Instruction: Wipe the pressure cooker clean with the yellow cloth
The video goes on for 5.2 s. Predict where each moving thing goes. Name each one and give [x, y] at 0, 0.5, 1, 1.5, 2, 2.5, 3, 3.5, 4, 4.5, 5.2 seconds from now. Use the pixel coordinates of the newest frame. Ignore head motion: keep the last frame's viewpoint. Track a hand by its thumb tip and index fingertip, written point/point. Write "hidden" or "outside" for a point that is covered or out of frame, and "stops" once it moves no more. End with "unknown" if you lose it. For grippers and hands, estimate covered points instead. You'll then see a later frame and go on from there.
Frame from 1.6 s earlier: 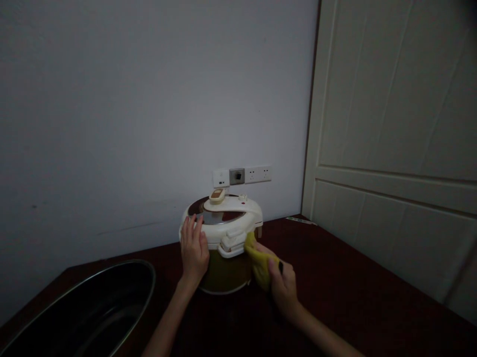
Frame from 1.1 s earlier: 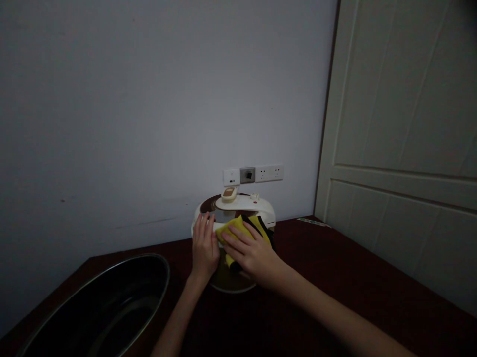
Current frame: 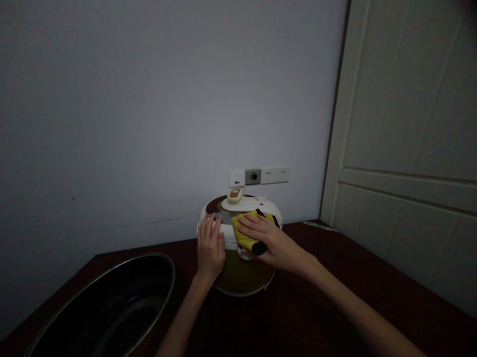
yellow cloth with black trim: [252, 229] [256, 236] [265, 231] [264, 244] [248, 246] [272, 251] [275, 253] [276, 259] [255, 235] [254, 254] [265, 219]
left hand: [220, 234]/[222, 217] [220, 234]/[222, 217] [220, 234]/[222, 218] [220, 234]/[222, 217] [219, 234]/[221, 217] [220, 234]/[222, 218] [220, 233]/[222, 218] [220, 233]/[222, 217] [213, 230]/[216, 217] [214, 231]/[219, 218] [201, 226]/[201, 212]
right hand: [248, 253]/[235, 229] [253, 250]/[242, 235] [268, 238]/[259, 231] [268, 264]/[255, 248] [242, 262]/[230, 253] [276, 268]/[263, 256] [280, 247]/[271, 245] [286, 247]/[277, 245] [259, 256]/[247, 240] [251, 275]/[240, 271] [267, 215]/[255, 209]

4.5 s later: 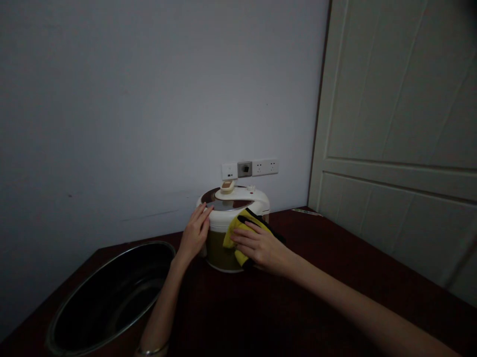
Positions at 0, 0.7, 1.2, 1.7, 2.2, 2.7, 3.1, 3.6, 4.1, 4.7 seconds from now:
yellow cloth with black trim: [244, 234] [251, 202] [220, 208] [228, 207] [207, 194] [210, 189] [208, 190] [209, 189] [197, 195] [200, 194]
left hand: [209, 218]/[214, 207] [197, 214]/[197, 202] [197, 225]/[195, 201] [240, 219]/[236, 201] [207, 191]/[212, 191] [221, 188]/[225, 189] [219, 187]/[218, 193] [220, 188]/[220, 192] [202, 189]/[205, 194] [200, 195]/[207, 198]
right hand: [241, 251]/[232, 249] [253, 198]/[243, 195] [228, 215]/[220, 194] [270, 198]/[268, 197] [268, 199]/[265, 213] [268, 199]/[265, 212] [269, 201]/[261, 198] stops

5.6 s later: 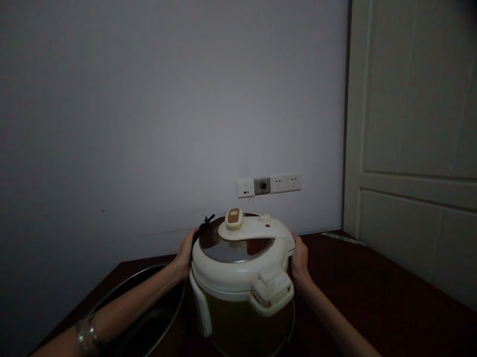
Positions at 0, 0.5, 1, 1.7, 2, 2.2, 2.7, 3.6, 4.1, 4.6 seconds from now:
yellow cloth with black trim: [204, 224] [212, 218] [247, 212] [222, 213] [207, 221] [200, 238] [208, 226] [248, 276] [280, 223] [237, 211]
left hand: [203, 229]/[211, 230] [212, 220]/[215, 225] [243, 207]/[248, 212] [222, 217]/[224, 222] [203, 230]/[204, 238] [194, 238]/[202, 246] [172, 227]/[180, 232] [206, 225]/[209, 226] [219, 222]/[223, 226] [219, 223]/[224, 223]
right hand: [294, 234]/[284, 234] [290, 230]/[282, 232] [287, 226]/[275, 227] [290, 225]/[291, 215] [284, 229]/[278, 209] [218, 236]/[208, 221] [183, 262]/[189, 244] [255, 280]/[230, 278] [274, 214]/[267, 214] [233, 218]/[227, 215]

